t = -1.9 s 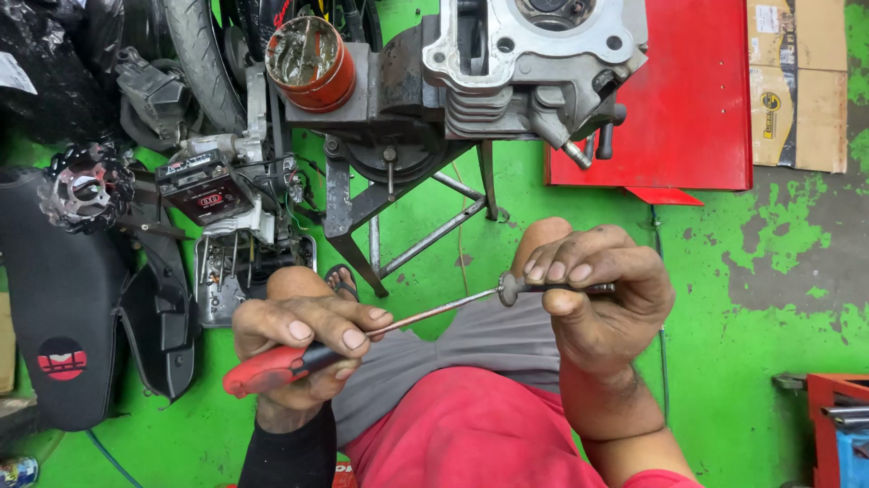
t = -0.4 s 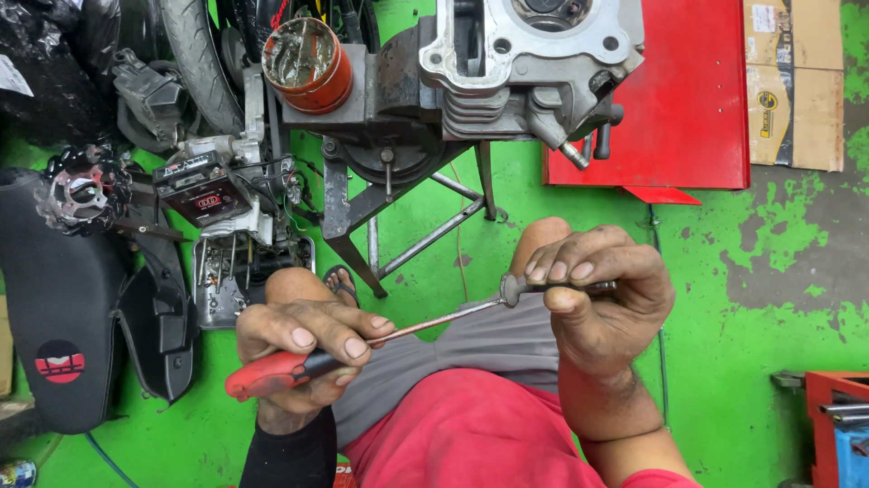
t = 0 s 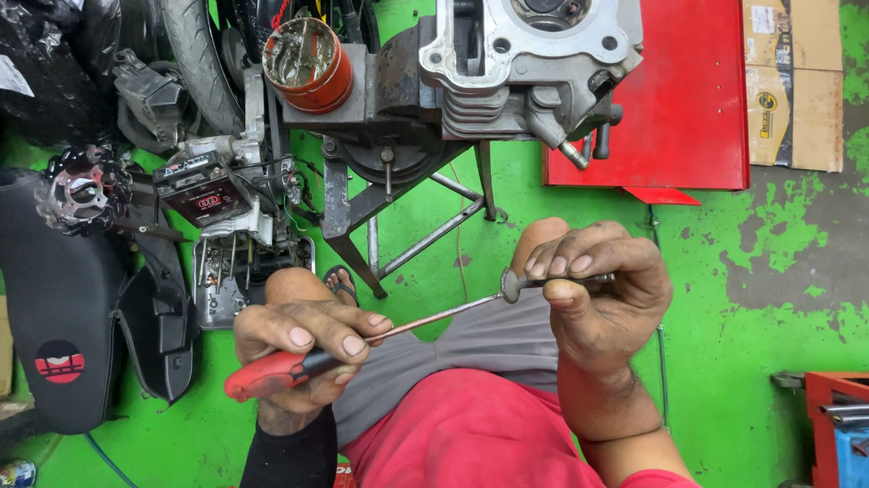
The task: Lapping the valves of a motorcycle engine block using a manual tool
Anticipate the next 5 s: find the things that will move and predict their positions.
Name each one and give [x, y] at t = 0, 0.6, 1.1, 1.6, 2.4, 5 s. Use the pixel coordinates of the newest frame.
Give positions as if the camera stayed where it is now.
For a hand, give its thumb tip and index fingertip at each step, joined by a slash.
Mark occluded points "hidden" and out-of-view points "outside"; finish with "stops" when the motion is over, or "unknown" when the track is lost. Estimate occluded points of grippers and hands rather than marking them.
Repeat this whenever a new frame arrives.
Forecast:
red-handled screwdriver: [333, 355] [332, 350] [332, 356] [330, 349] [347, 185] [342, 163]
metal engine valve: [540, 283] [540, 283] [539, 283] [534, 279] [502, 252] hidden
left hand: [349, 376]/[301, 348] [351, 371]/[305, 341] [351, 375]/[305, 347] [350, 365]/[306, 338] [368, 193]/[321, 154] [273, 295]/[260, 284]
right hand: [555, 288]/[580, 275] [552, 289]/[580, 276] [551, 287]/[578, 274] [547, 287]/[576, 272] [524, 296]/[507, 272] unknown

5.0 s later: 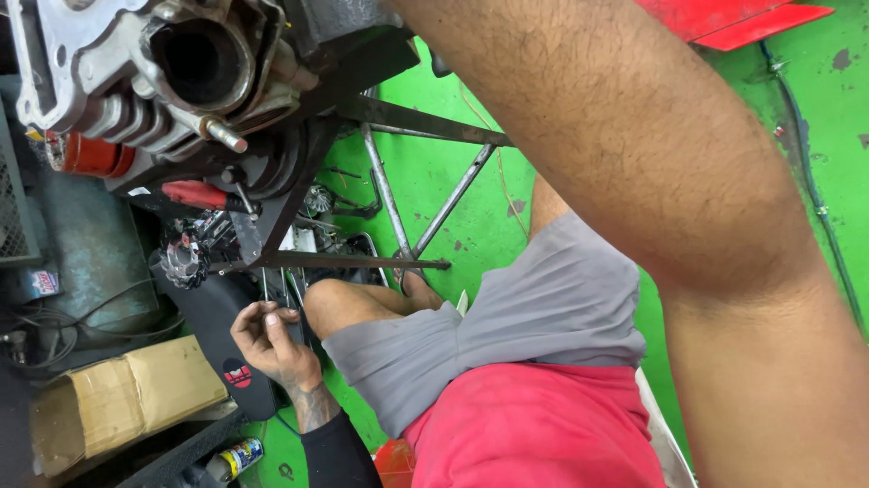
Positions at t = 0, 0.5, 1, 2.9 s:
long lapping tool with yellow and black handle: [588, 5] [588, 5] [588, 5] [781, 35]
left hand: [268, 316]/[256, 310] [282, 302]/[275, 293] [311, 323]/[345, 330] [522, 176]/[547, 143]

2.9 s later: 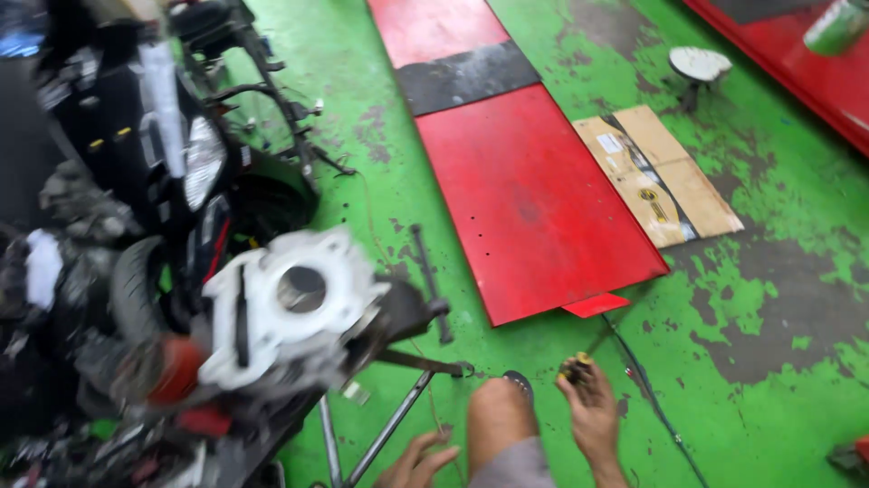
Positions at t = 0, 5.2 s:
long lapping tool with yellow and black handle: [588, 357] outside
left hand: [444, 477]/[465, 451] outside

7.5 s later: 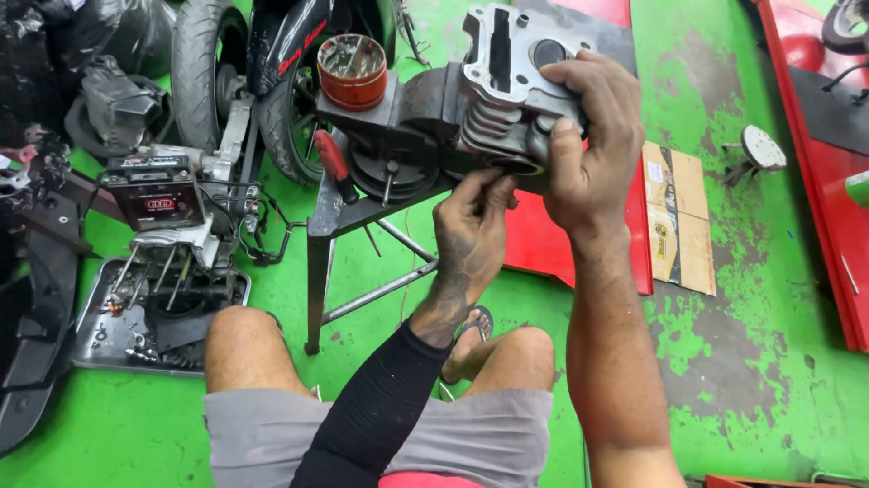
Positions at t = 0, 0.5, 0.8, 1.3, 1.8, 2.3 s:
left hand: [508, 178]/[513, 177] [511, 173]/[523, 184] [496, 194]/[511, 192] [505, 195]/[512, 190] [504, 183]/[512, 195] [499, 193]/[510, 205]
right hand: [564, 118]/[550, 78] [566, 117]/[551, 77] [574, 117]/[618, 31] [562, 125]/[552, 74] [570, 123]/[556, 80] [570, 131]/[568, 77]

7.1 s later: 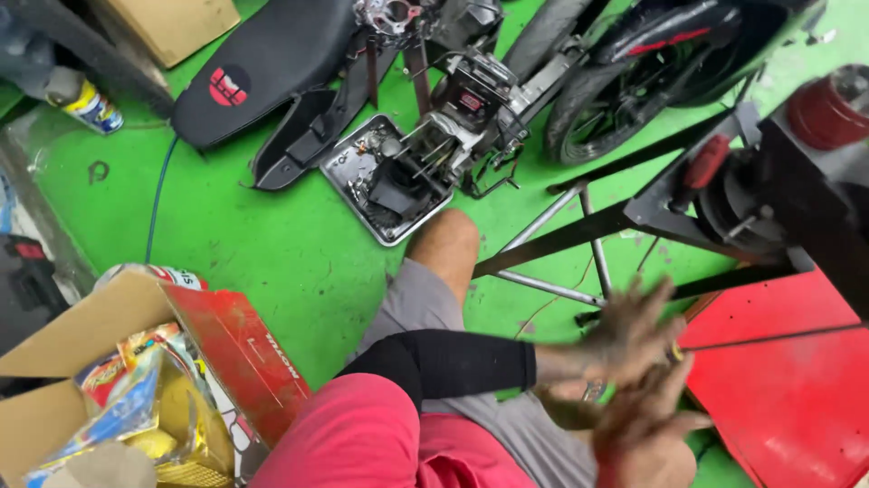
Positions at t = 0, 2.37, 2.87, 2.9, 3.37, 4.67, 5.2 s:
long lapping tool with yellow and black handle: [747, 340] [725, 358] [766, 364] [764, 361] [745, 334] [745, 336] [756, 357]
left hand: [696, 354]/[683, 329] [686, 338]/[677, 299] [693, 416]/[698, 364] [693, 393]/[700, 357] [699, 328]/[696, 292] [697, 340]/[693, 328] [697, 391]/[683, 344]
right hand: [691, 401]/[684, 358] [700, 418]/[690, 361] [668, 373]/[668, 344] [667, 381]/[677, 360] [702, 400]/[687, 345] [703, 413]/[688, 359] [736, 398]/[724, 357]

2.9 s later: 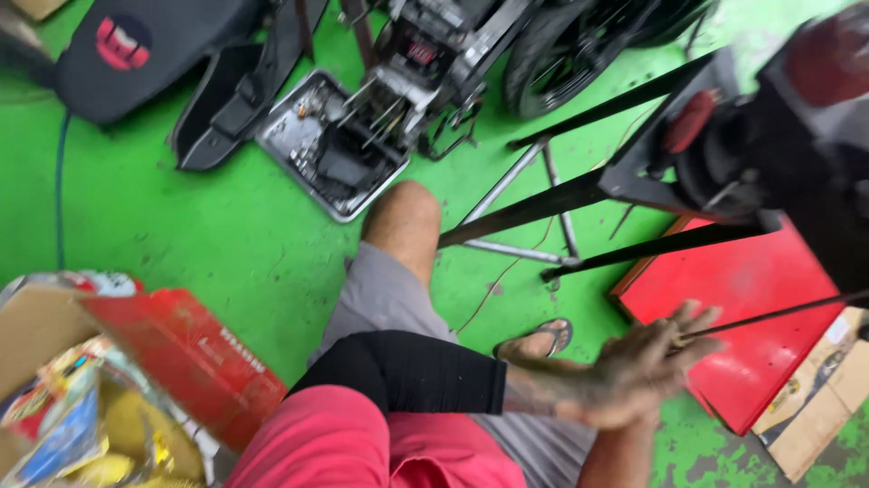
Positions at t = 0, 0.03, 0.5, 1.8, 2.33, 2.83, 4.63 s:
long lapping tool with yellow and black handle: [740, 323] [736, 318] [718, 293] [718, 294] [727, 312] [703, 281] [679, 280]
left hand: [670, 378]/[673, 326] [668, 354]/[674, 318] [677, 294]/[670, 253] [674, 306]/[668, 291] [676, 358]/[656, 304] [671, 271]/[657, 228] [652, 282]/[649, 243]
right hand: [646, 340]/[643, 308] [644, 345]/[651, 321] [678, 363]/[660, 305] [678, 373]/[660, 317] [709, 355]/[693, 311] [649, 340]/[640, 298] [639, 369]/[649, 307]

